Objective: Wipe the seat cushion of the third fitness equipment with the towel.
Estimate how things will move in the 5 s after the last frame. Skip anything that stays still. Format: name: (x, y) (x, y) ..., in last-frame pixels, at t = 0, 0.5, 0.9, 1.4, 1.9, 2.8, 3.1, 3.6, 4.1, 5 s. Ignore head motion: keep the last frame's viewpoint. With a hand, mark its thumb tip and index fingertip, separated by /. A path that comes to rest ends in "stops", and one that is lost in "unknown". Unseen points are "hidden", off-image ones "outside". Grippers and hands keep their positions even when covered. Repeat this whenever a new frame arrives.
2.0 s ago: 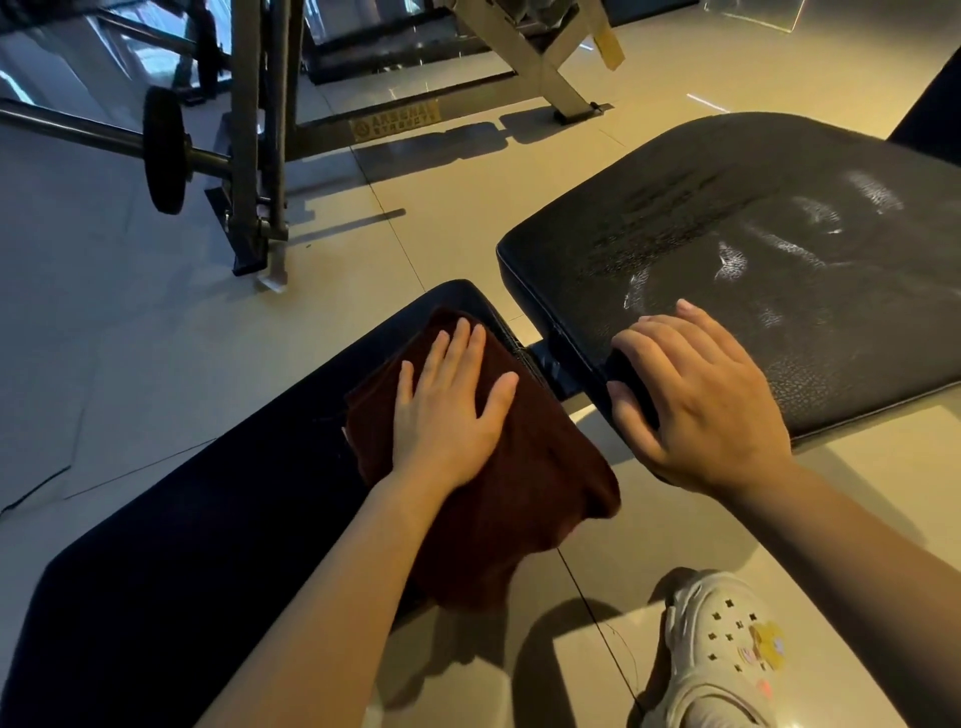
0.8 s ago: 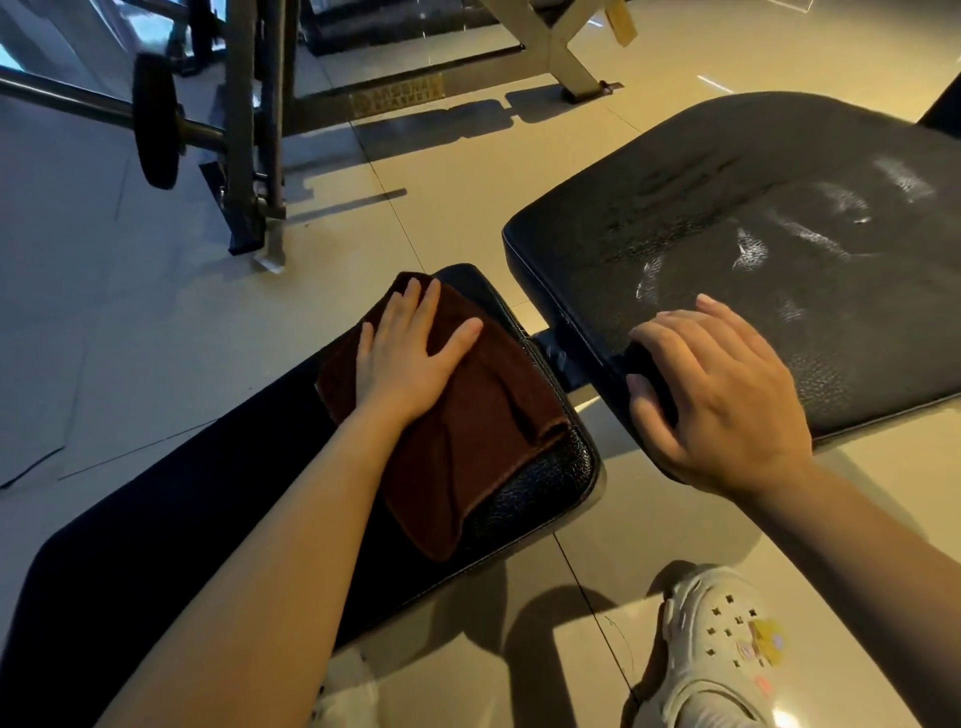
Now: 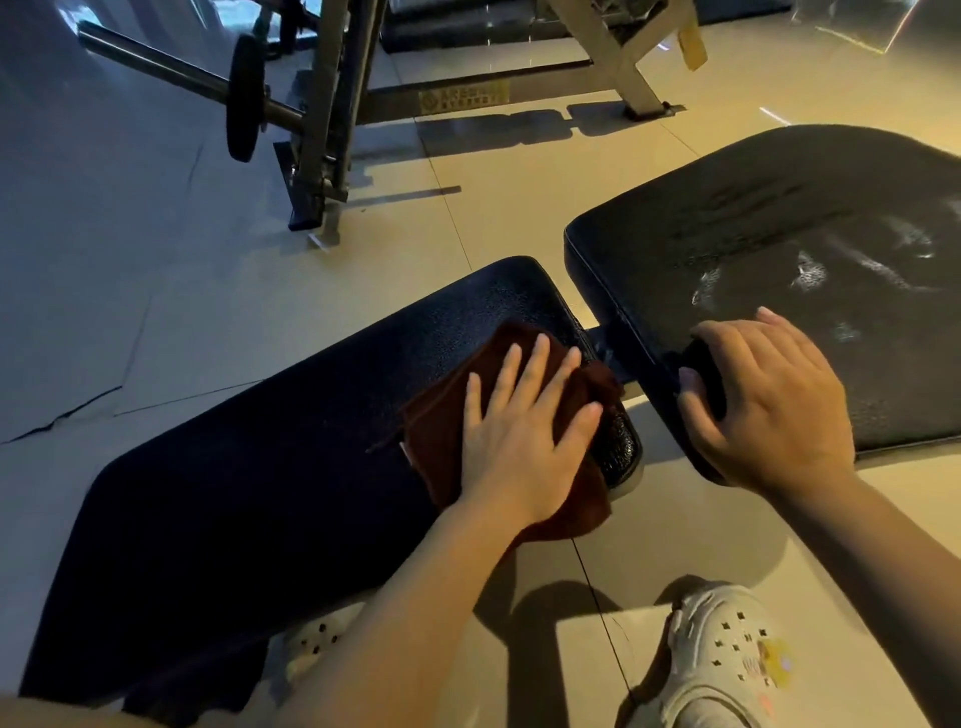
dark reddish-brown towel: (508, 432) (350, 394) (540, 371) (397, 362) (522, 335) (552, 423) (509, 454) (495, 515) (946, 589) (819, 458)
left hand: (601, 396)/(573, 338) (362, 340)/(342, 316) (614, 324)/(606, 279) (411, 311)/(405, 282) (575, 291)/(571, 259) (641, 393)/(628, 338) (598, 435)/(566, 373) (585, 472)/(559, 419) outside/(942, 460) (879, 412)/(838, 336)
right hand: (686, 367)/(699, 336) (686, 369)/(693, 343) (688, 370)/(694, 343) (690, 369)/(696, 343) (687, 371)/(694, 344) (676, 379)/(683, 346) (693, 453)/(703, 388) (778, 635)/(790, 544) (959, 511)/outside (884, 552)/(891, 561)

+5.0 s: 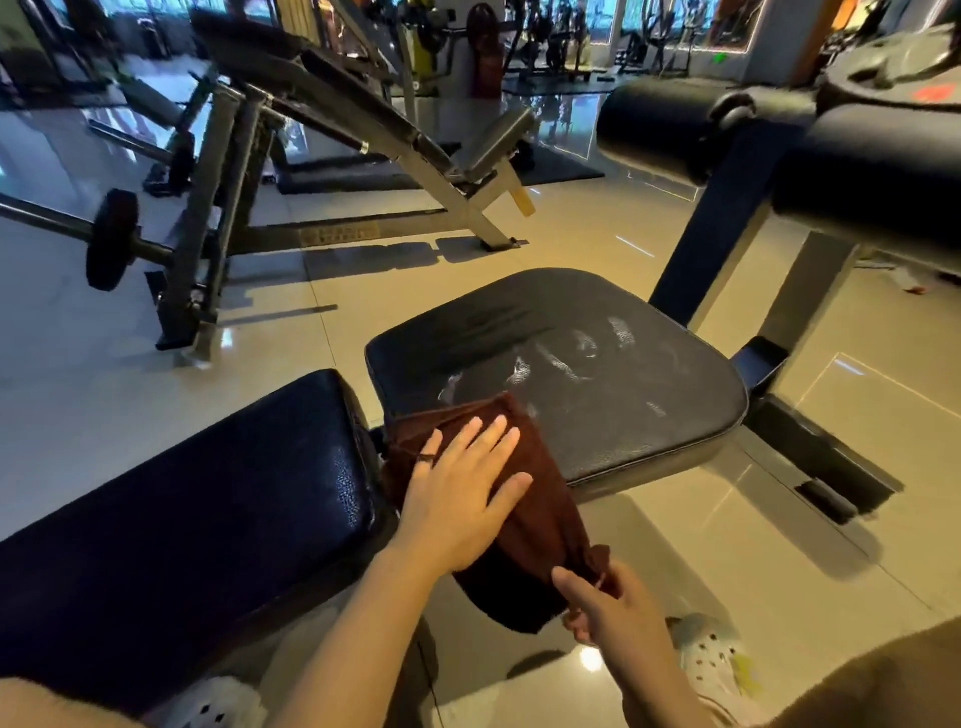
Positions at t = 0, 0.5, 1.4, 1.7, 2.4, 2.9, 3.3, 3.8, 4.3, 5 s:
dark reddish-brown towel: (503, 507) (476, 489) (464, 487) (482, 484) (461, 476) (538, 441) (447, 479) (520, 447) (510, 439) (466, 462)
left hand: (524, 468)/(513, 417) (371, 417)/(372, 390) (360, 435)/(351, 408) (361, 438)/(353, 409) (365, 442)/(355, 417) (361, 431)/(356, 422) (360, 429)/(355, 420) (364, 427)/(348, 412) (371, 431)/(354, 415) (367, 421)/(359, 393)
right hand: (547, 574)/(560, 582) (436, 430)/(475, 384) (403, 453)/(423, 398) (405, 409)/(432, 366) (415, 421)/(436, 377) (468, 369)/(500, 336) (419, 434)/(445, 384) (472, 377)/(509, 343) (474, 369)/(509, 338) (392, 410)/(413, 368)

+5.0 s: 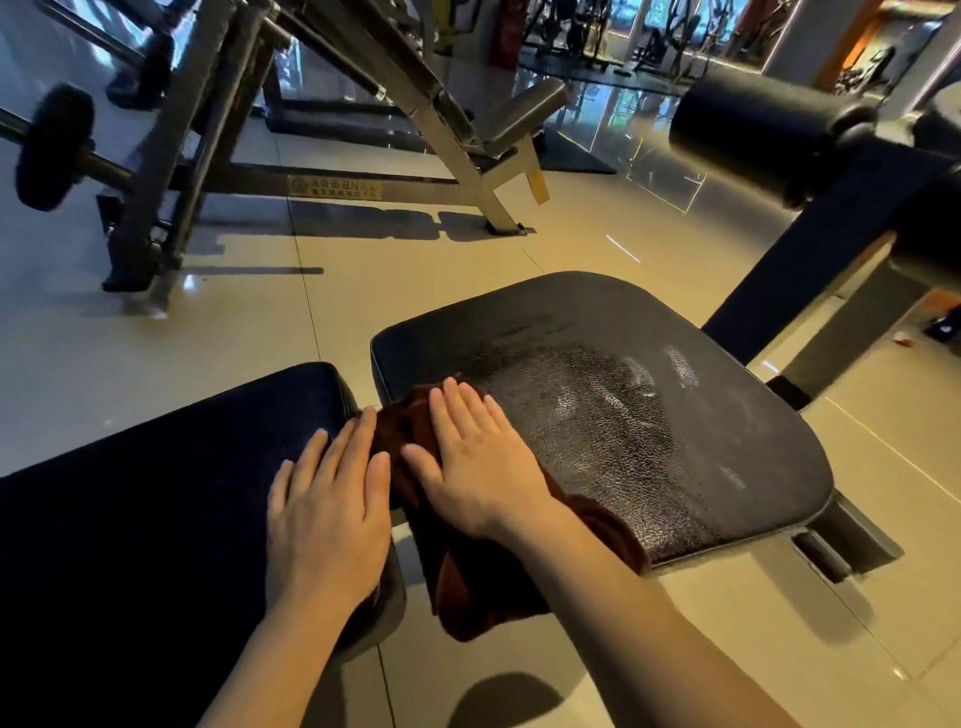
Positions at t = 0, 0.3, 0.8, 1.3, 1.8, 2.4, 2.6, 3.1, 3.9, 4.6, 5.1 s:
dark reddish-brown towel: (495, 513) (506, 472) (563, 500) (547, 498) (515, 466) (579, 524) (580, 492) (565, 508) (593, 518) (478, 572) (528, 546)
left hand: (383, 457)/(367, 407) (380, 457)/(360, 408) (404, 468)/(387, 415) (392, 463)/(368, 412) (376, 454)/(349, 400) (396, 464)/(361, 406) (400, 457)/(364, 405) (401, 461)/(367, 407) (461, 513)/(464, 430) (455, 517)/(462, 452) (470, 548)/(490, 481)
right hand: (410, 437)/(437, 380) (484, 375)/(518, 336) (534, 412)/(573, 364) (513, 434)/(546, 376) (452, 366)/(482, 323) (575, 461)/(601, 390) (543, 391)/(578, 347) (533, 392)/(575, 351) (611, 450)/(667, 423) (495, 522)/(550, 470) (568, 506)/(613, 470)

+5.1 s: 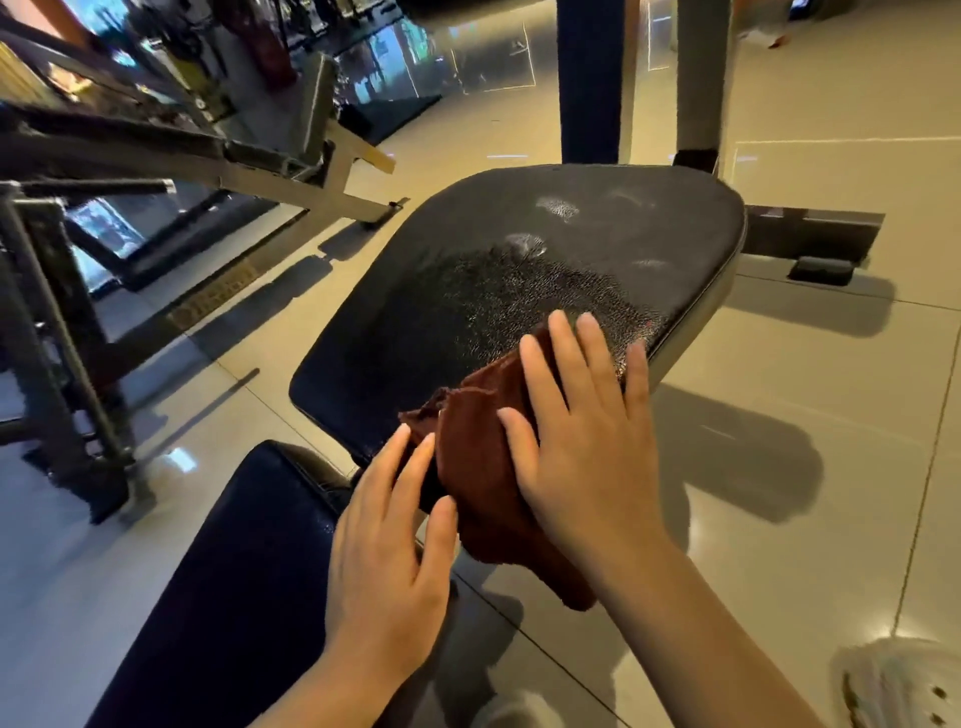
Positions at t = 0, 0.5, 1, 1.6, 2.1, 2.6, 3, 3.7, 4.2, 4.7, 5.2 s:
dark reddish-brown towel: (508, 458) (528, 454) (518, 510) (532, 507) (606, 429) (625, 391) (571, 462) (672, 300) (662, 323) (650, 334) (604, 445)
left hand: (447, 499)/(433, 431) (440, 493)/(422, 419) (419, 497)/(434, 433) (417, 488)/(451, 441) (448, 487)/(462, 432) (454, 488)/(460, 429) (446, 485)/(452, 430) (455, 486)/(462, 430) (456, 486)/(460, 430) (460, 484)/(461, 428) (461, 479)/(461, 426)
right hand: (512, 399)/(535, 339) (440, 410)/(461, 353) (497, 480)/(574, 439) (514, 456)/(625, 432) (600, 358)/(687, 339) (638, 316)/(706, 300) (582, 405)/(656, 374) (718, 225)/(757, 223) (701, 258)/(749, 241) (683, 274)/(736, 259) (586, 386)/(649, 358)

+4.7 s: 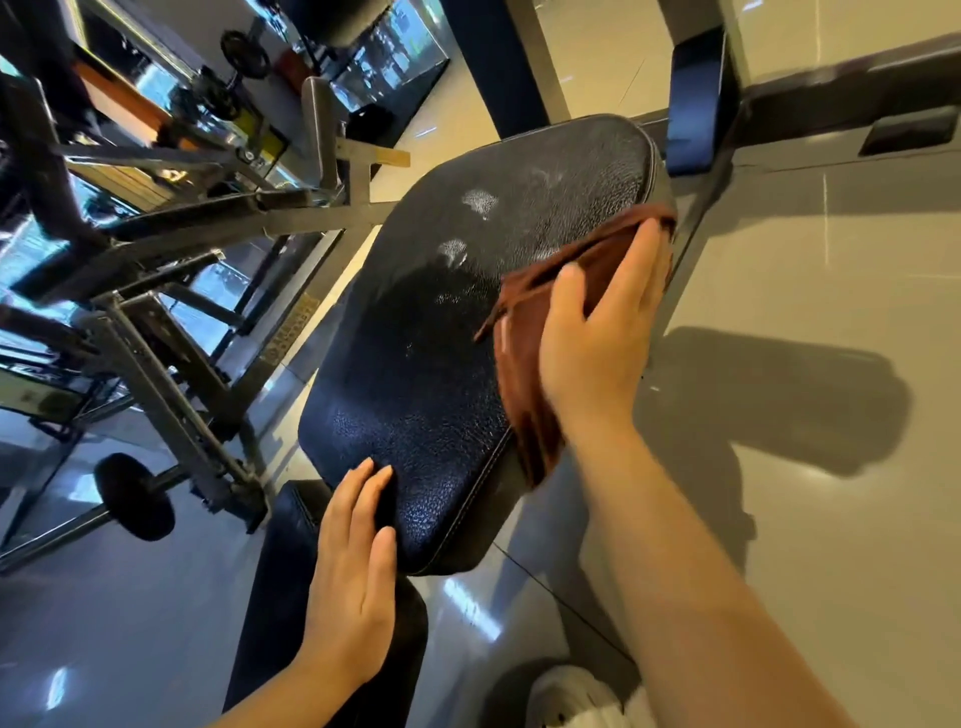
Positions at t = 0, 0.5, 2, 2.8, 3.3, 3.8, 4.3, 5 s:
dark reddish-brown towel: (568, 330) (503, 473) (479, 477) (422, 484) (413, 502) (447, 481) (454, 495) (462, 495)
left hand: (385, 525)/(391, 467) (387, 520)/(392, 465) (364, 512)/(375, 464) (329, 473)/(336, 437) (367, 543)/(381, 505) (398, 452)/(424, 402) (439, 573)/(413, 437) (428, 592)/(415, 549)
right hand: (579, 261)/(654, 218) (475, 417)/(551, 367) (438, 441)/(476, 376) (417, 442)/(422, 388) (409, 554)/(489, 482) (508, 440)/(551, 377) (553, 472)/(565, 464) (589, 423)/(585, 423)

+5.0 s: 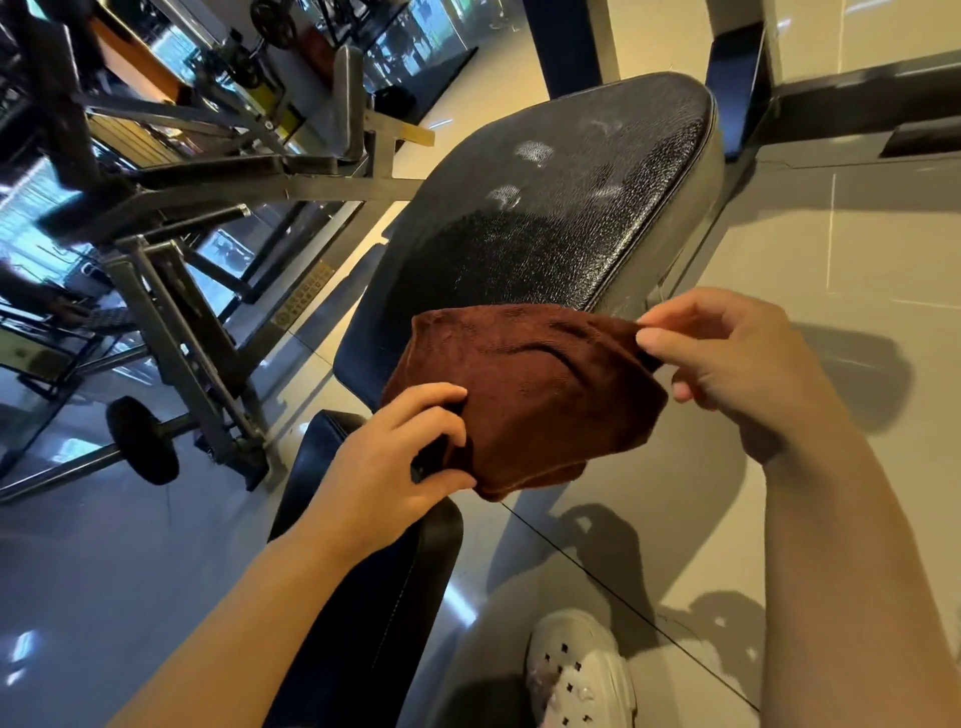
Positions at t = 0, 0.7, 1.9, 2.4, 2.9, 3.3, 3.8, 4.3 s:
dark reddish-brown towel: (518, 395) (514, 395) (609, 273) (552, 344) (479, 417) (515, 350) (478, 383) (523, 334)
left hand: (479, 481)/(469, 444) (455, 389)/(472, 350) (436, 340)/(442, 305) (458, 317)/(455, 277) (354, 367)/(342, 340) (312, 424)/(301, 384) (369, 346)/(357, 304) (437, 342)/(445, 323)
right hand: (639, 339)/(640, 331) (491, 357)/(599, 330) (649, 160)/(725, 146) (551, 270)/(621, 209) (399, 428)/(411, 373) (448, 303)/(466, 246) (391, 361)/(390, 312) (457, 290)/(507, 226)

